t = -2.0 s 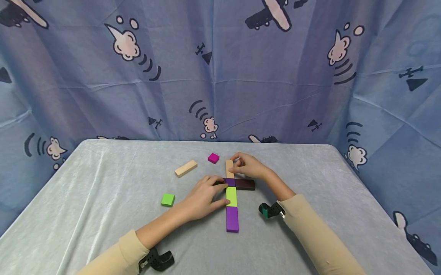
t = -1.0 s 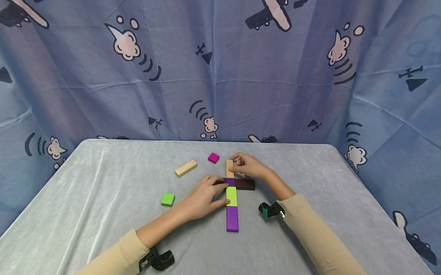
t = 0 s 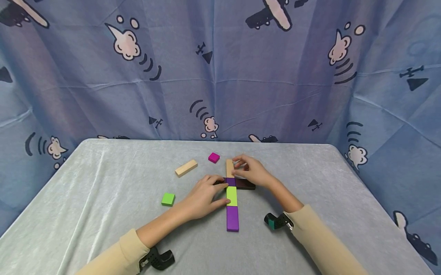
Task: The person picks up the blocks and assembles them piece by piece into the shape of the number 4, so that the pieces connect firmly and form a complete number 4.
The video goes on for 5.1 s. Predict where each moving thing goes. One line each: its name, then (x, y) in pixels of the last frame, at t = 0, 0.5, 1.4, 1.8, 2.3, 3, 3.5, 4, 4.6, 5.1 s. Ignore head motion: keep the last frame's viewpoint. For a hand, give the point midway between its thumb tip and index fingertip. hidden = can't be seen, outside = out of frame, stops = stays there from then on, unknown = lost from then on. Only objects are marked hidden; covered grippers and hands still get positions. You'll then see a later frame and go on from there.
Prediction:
right hand: (240, 166) (241, 169) (241, 184) stops

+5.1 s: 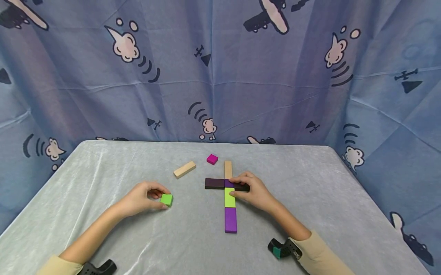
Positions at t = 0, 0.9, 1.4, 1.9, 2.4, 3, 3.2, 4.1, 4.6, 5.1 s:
small green square block: (166, 199) (178, 191) (188, 186) (195, 182) (198, 181) stops
left hand: (177, 201) (188, 192) (198, 186) (205, 182) (208, 182) (209, 182) (209, 182) (208, 182) stops

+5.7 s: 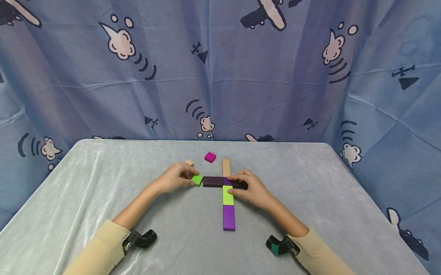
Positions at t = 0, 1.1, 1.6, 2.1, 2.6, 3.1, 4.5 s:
long natural wood block: (189, 163) (189, 163) (184, 167) (184, 166) (185, 166) (188, 165) (202, 164)
left hand: (205, 178) (194, 165) (190, 165) (191, 168) (192, 168) (195, 167) (209, 165)

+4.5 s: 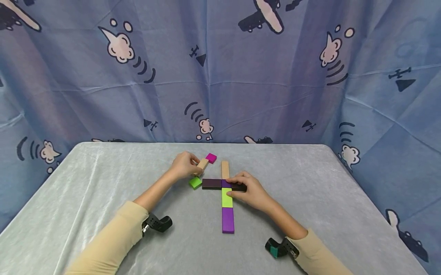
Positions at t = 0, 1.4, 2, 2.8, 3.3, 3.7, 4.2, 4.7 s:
left hand: (209, 167) (201, 183) (202, 185) (203, 187) (201, 173) (205, 169) stops

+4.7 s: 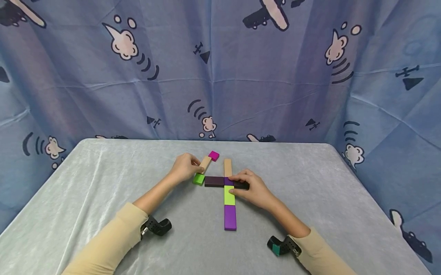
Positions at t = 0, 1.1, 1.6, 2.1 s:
left hand: (209, 166) (225, 153) (225, 154) unknown

